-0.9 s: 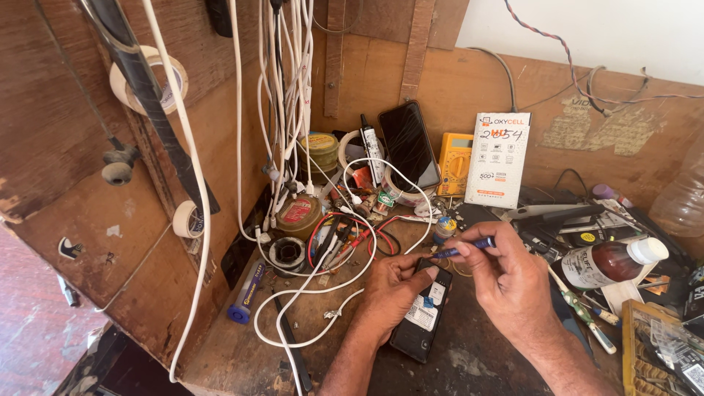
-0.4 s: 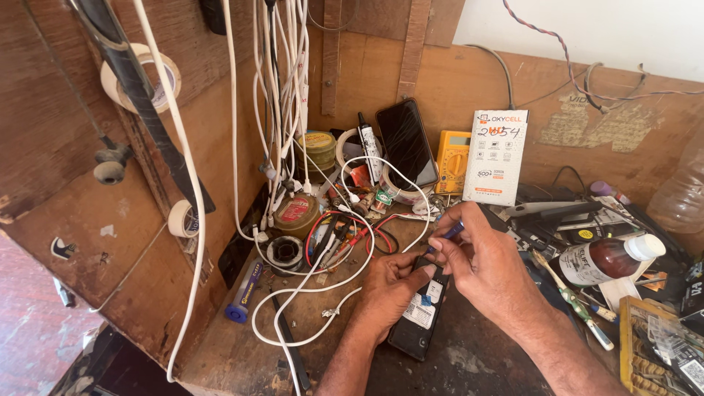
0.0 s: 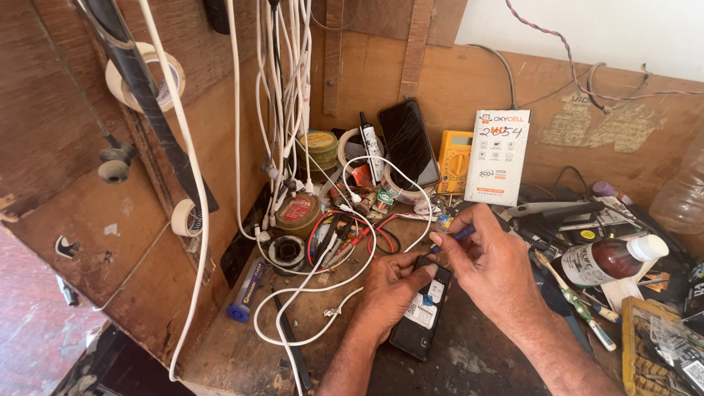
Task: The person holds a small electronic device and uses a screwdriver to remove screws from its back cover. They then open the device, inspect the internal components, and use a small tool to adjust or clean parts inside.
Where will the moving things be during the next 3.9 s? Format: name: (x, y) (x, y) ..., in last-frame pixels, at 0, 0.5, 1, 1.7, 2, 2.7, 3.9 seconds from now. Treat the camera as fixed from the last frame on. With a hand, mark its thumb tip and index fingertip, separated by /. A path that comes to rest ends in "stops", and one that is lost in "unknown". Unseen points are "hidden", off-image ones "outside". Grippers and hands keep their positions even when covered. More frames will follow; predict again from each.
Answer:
right hand: (439, 240)/(455, 231) (450, 243)/(456, 235) (440, 243)/(453, 231) (434, 237)/(442, 223) stops

